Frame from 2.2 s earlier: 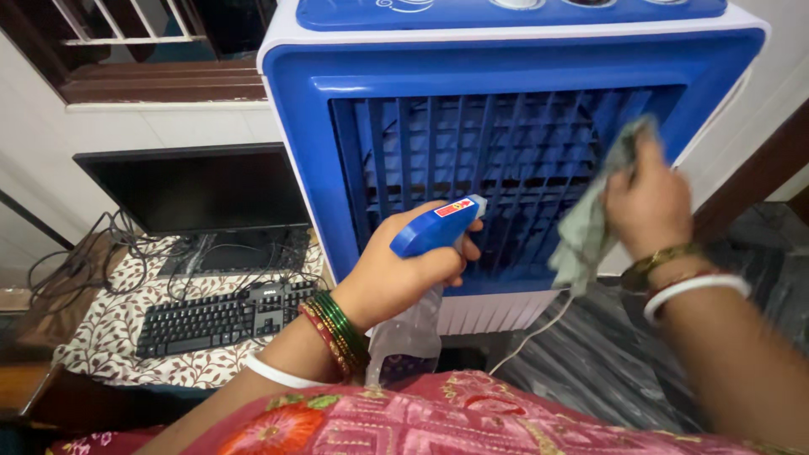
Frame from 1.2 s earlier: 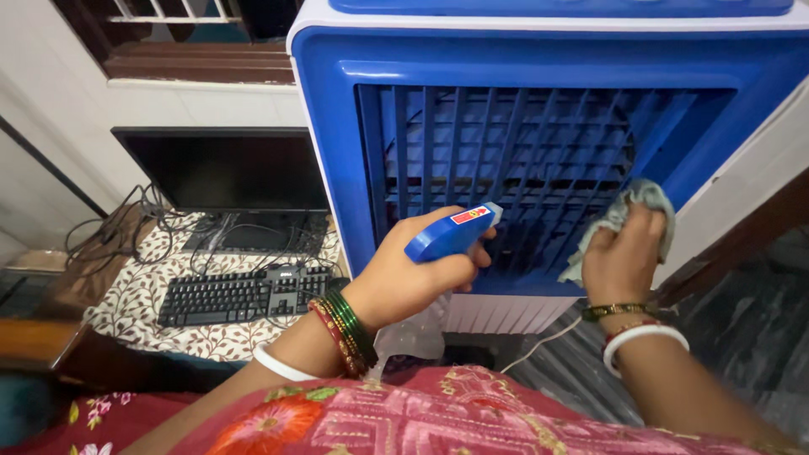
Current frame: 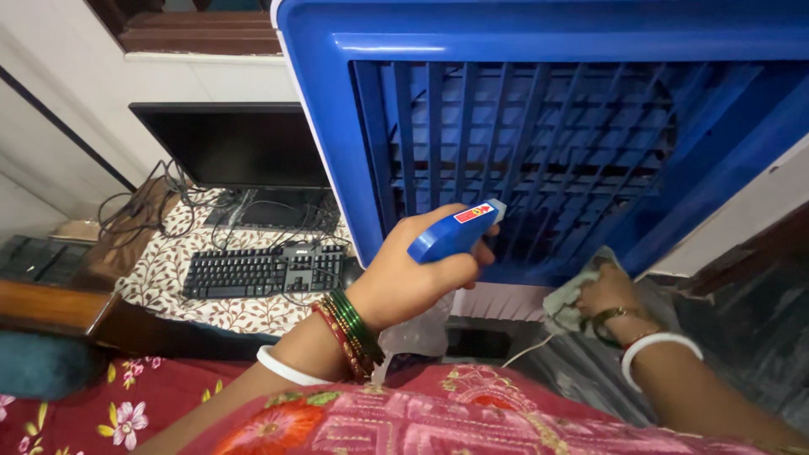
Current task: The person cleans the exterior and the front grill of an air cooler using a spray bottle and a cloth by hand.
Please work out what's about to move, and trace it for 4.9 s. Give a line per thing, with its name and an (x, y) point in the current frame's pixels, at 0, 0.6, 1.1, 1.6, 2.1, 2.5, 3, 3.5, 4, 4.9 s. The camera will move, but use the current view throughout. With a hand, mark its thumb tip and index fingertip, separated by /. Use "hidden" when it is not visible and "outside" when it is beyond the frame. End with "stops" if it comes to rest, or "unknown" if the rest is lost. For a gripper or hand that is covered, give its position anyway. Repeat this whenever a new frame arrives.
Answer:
clear spray bottle with blue head: (425, 300) (412, 299) (396, 297) (390, 291) (388, 292) (391, 293) (380, 294) (359, 297) (383, 316) (407, 336)
pale green cloth: (576, 291) (576, 289) (560, 295) (587, 233) (552, 305) (558, 292) (557, 300) (567, 305) (556, 292) (526, 299)
left hand: (472, 264)/(492, 234) (458, 262)/(477, 229) (443, 263)/(464, 233) (435, 257)/(456, 228) (434, 258)/(455, 230) (437, 260)/(458, 230) (427, 264)/(449, 233) (407, 262)/(430, 234) (433, 283)/(450, 256) (418, 284)/(410, 281)
right hand: (583, 281)/(600, 262) (576, 300)/(597, 261) (569, 287)/(581, 269) (575, 241)/(629, 199) (561, 274)/(563, 275) (572, 254)/(608, 237) (558, 285)/(591, 269) (584, 276)/(594, 269) (559, 285)/(587, 268) (569, 265)/(564, 262)

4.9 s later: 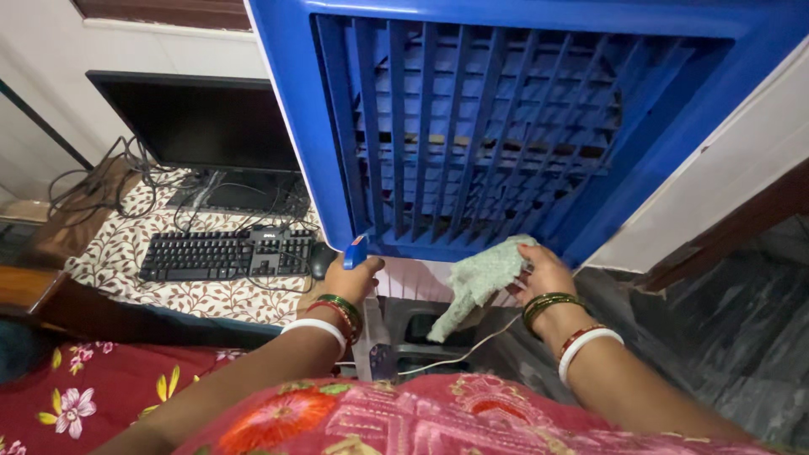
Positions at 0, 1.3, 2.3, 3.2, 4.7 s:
clear spray bottle with blue head: (367, 310) (488, 314) (471, 309) (373, 304) (295, 292)
pale green cloth: (483, 278) (585, 335) (533, 308) (519, 320) (377, 260)
left hand: (379, 259)/(373, 258) (527, 280)/(510, 278) (507, 283)/(496, 282) (389, 266)/(383, 276) (324, 269)/(319, 258)
right hand: (523, 246)/(520, 244) (624, 313)/(616, 308) (555, 289)/(548, 287) (546, 290)/(540, 288) (394, 259)/(402, 239)

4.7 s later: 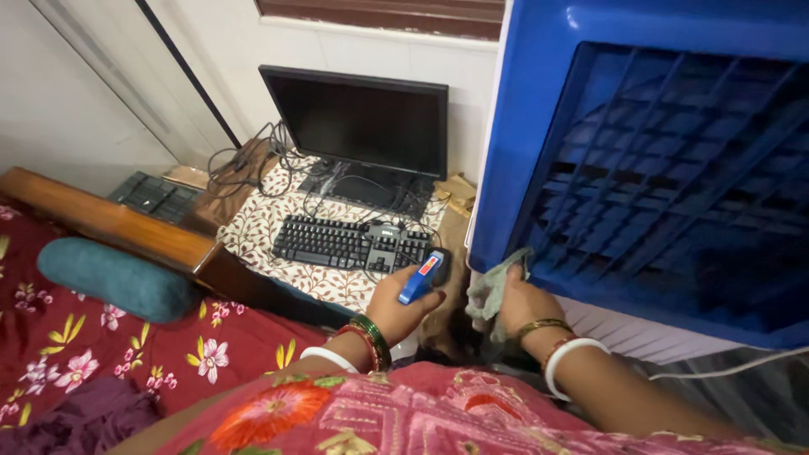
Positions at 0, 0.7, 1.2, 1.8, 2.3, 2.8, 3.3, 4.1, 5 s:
clear spray bottle with blue head: (407, 316) (424, 315) (426, 316) (447, 315) (458, 304) (443, 310) (444, 315) (454, 280) (461, 276)
pale green cloth: (490, 288) (527, 304) (519, 306) (521, 296) (519, 344) (556, 292) (515, 291) (592, 331) outside
blue and white air cooler: (670, 183) (670, 183) (670, 183) (670, 183) (670, 183) (670, 183) (670, 183) (670, 183) (713, 186)
left hand: (441, 297)/(434, 282) (457, 300)/(453, 286) (460, 304)/(456, 287) (479, 301)/(491, 289) (491, 282)/(500, 264) (475, 287)/(479, 271) (474, 292)/(478, 273) (484, 232)/(470, 212) (497, 240)/(451, 172)
right hand: (511, 292)/(520, 268) (548, 298)/(553, 265) (545, 285)/(550, 279) (563, 284)/(549, 279) (514, 295)/(508, 305) (546, 301)/(558, 279) (541, 258)/(549, 253) (654, 313)/(648, 308) outside

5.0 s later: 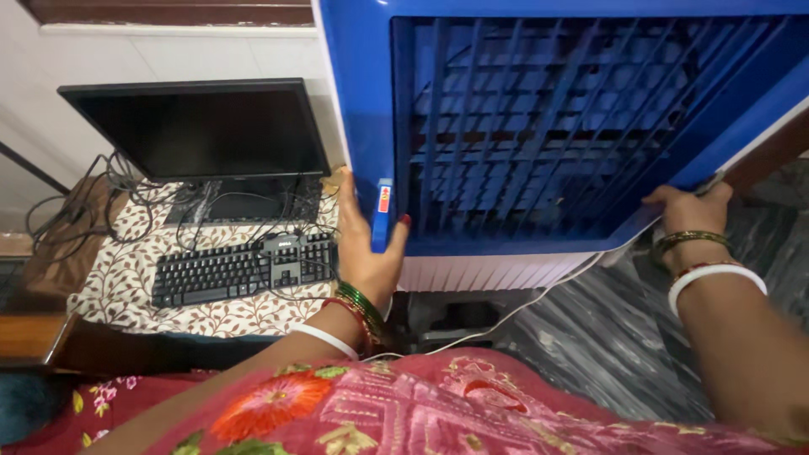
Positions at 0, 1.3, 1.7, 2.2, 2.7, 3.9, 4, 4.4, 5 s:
clear spray bottle with blue head: (379, 263) (395, 263) (380, 260) (357, 263) (341, 293) (362, 327) (368, 325) (388, 322) (369, 329)
pale green cloth: (676, 209) (555, 250) (542, 261) (525, 272) (464, 290) (433, 285) (437, 286) (441, 282) (427, 266)
blue and white air cooler: (550, 133) (568, 124) (538, 138) (522, 141) (486, 149) stops
left hand: (402, 220)/(343, 168) (425, 228)/(351, 171) (406, 217)/(330, 167) (378, 223)/(302, 173) (357, 257)/(315, 217) (386, 296)/(376, 278) (392, 295)/(383, 275) (415, 298)/(405, 273) (396, 307)/(389, 281)
right hand: (649, 195)/(694, 176) (557, 223)/(570, 222) (541, 236)/(553, 240) (521, 248)/(534, 252) (471, 272)/(483, 251) (448, 285)/(441, 257) (450, 291)/(440, 260) (451, 277)/(459, 259) (415, 292)/(431, 257)

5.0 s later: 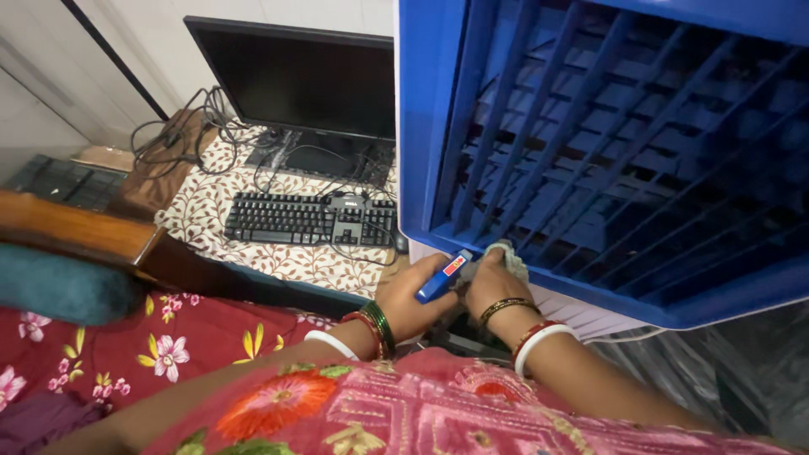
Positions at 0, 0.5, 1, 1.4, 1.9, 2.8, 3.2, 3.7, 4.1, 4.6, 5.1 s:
clear spray bottle with blue head: (423, 312) (417, 311) (416, 314) (410, 308) (400, 304) (395, 307) (392, 307) (393, 304) (387, 296) stops
pale green cloth: (493, 263) (485, 280) (475, 274) (463, 278) (471, 274) (444, 260) (450, 254) (455, 256) (443, 236) (458, 259) (458, 221)
left hand: (456, 298)/(454, 270) (448, 296)/(444, 275) (448, 297)/(445, 274) (442, 288)/(437, 260) (433, 284)/(425, 257) (425, 281)/(419, 256) (422, 282)/(415, 265) (424, 279)/(418, 259) (415, 264)/(406, 244) (412, 268)/(408, 252) (412, 271)/(405, 256)
right hand: (474, 285)/(499, 254) (499, 274)/(505, 267) (488, 264)/(499, 252) (467, 286)/(471, 267) (486, 286)/(493, 250) (452, 259)/(463, 246) (464, 209)/(477, 208) (462, 276)/(469, 240) (454, 194)/(456, 199) (473, 280)/(476, 241) (468, 222)/(481, 197)

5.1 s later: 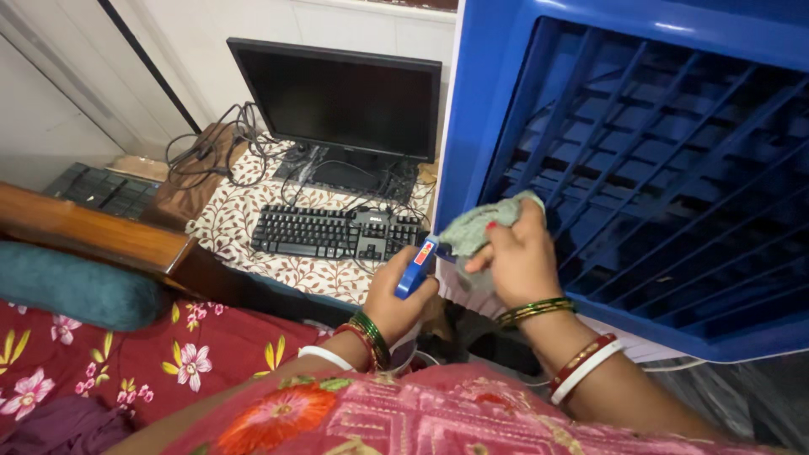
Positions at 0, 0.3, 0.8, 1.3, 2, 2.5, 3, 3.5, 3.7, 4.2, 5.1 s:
clear spray bottle with blue head: (406, 311) (408, 313) (409, 310) (414, 310) (423, 308) (411, 308) (414, 308) (418, 305) (425, 307) stops
pale green cloth: (480, 234) (485, 271) (485, 274) (488, 268) (495, 264) (490, 284) (486, 293) (493, 289) (490, 287) (513, 278) (518, 308)
left hand: (433, 282)/(426, 267) (437, 283)/(430, 274) (436, 282)/(430, 264) (442, 282)/(437, 268) (452, 281)/(448, 266) (440, 280)/(433, 267) (443, 281)/(438, 265) (448, 278)/(443, 261) (454, 280)/(449, 266) (460, 283)/(457, 266) (462, 285)/(460, 269)
right hand: (490, 235)/(504, 211) (481, 285)/(506, 243) (491, 260)/(519, 234) (492, 290)/(511, 258) (504, 273)/(529, 240) (503, 258)/(518, 255) (499, 262)/(507, 261) (520, 285)/(531, 270) (512, 277)/(525, 265) (523, 284)/(538, 260) (543, 302)/(550, 282)

